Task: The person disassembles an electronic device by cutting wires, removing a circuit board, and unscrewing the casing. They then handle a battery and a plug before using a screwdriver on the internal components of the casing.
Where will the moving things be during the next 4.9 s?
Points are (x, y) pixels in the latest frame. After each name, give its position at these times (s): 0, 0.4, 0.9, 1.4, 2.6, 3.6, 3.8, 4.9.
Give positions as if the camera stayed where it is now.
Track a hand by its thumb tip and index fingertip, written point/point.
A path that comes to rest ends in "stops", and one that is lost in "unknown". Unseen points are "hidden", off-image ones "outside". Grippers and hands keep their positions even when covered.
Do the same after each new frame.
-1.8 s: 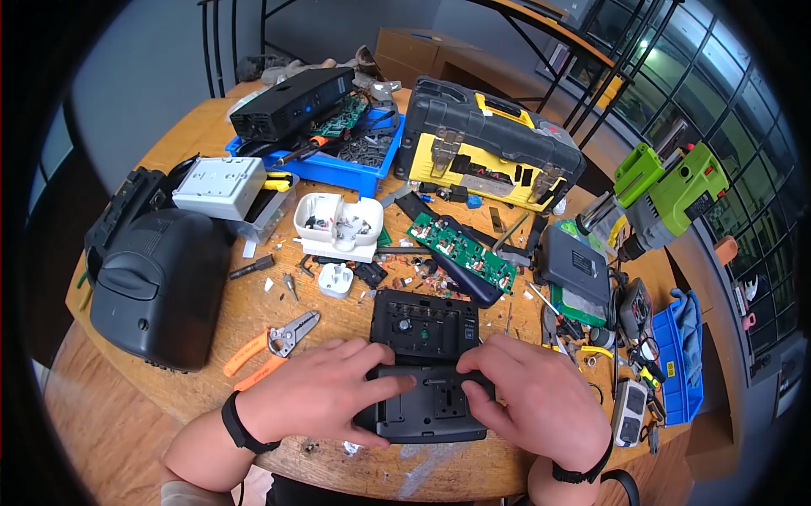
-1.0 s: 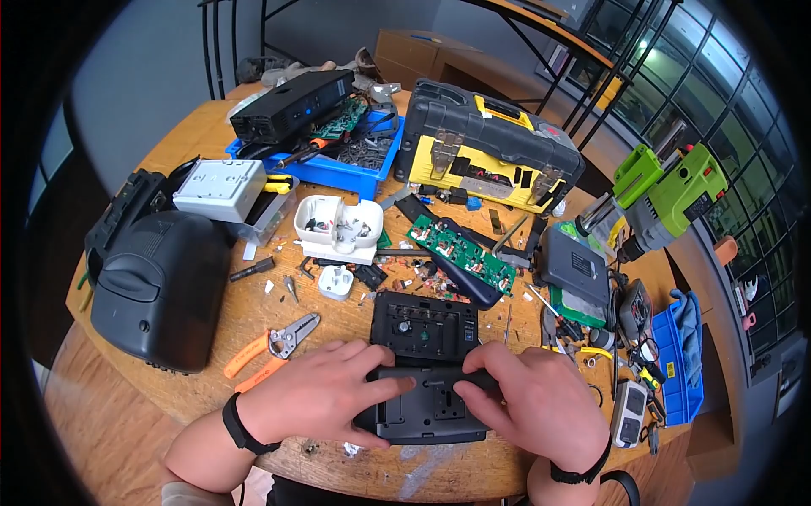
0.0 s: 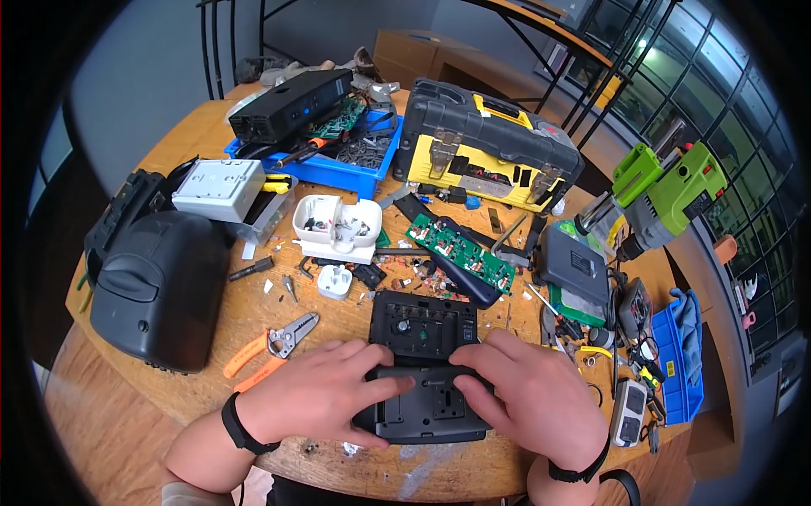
right hand: (460, 384)/(471, 366) (465, 392)/(475, 373) (461, 390)/(478, 372) (460, 392)/(476, 371) (465, 389)/(482, 375) (465, 390)/(485, 378) stops

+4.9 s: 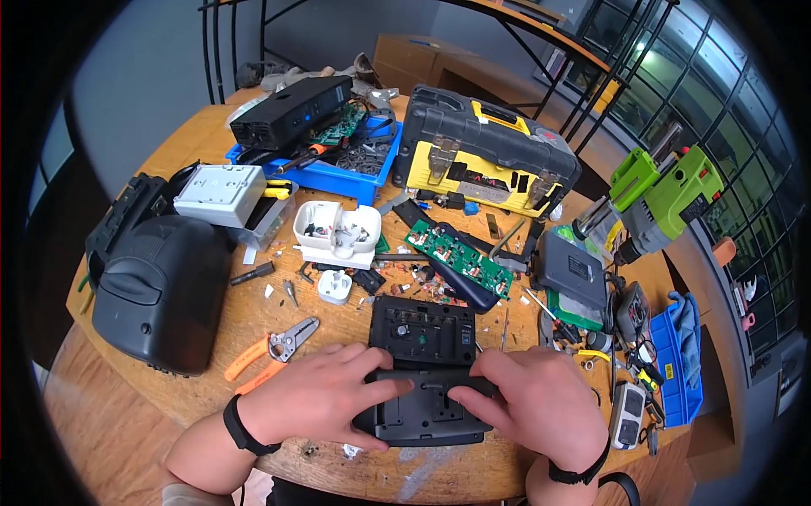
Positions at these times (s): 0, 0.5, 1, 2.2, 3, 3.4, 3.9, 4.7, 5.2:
small black-handled screwdriver: (451, 387) (455, 391) (636, 445) hidden hidden hidden hidden hidden hidden
right hand: (462, 394)/(486, 380) (436, 406)/(455, 390) (675, 483)/(693, 476) unknown

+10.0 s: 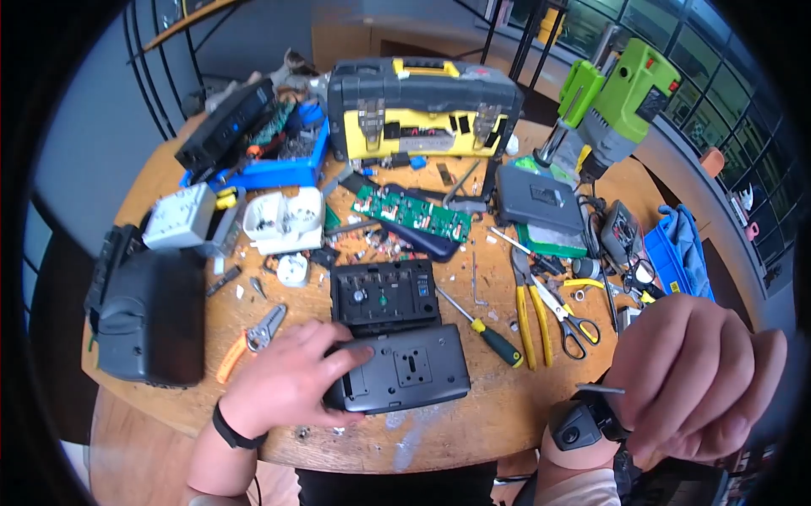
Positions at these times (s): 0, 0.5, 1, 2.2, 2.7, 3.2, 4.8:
black plastic casing cover: (398, 369) (414, 380) (415, 381) (437, 57) (435, 65) stops
small black-handled screwdriver: (621, 391) (732, 394) (751, 394) hidden hidden hidden hidden
left hand: (355, 416)/(364, 354) (382, 428)/(377, 360) (381, 424)/(377, 366) (414, 82)/(390, 47) (424, 83)/(398, 57) (420, 81)/(399, 57) unknown

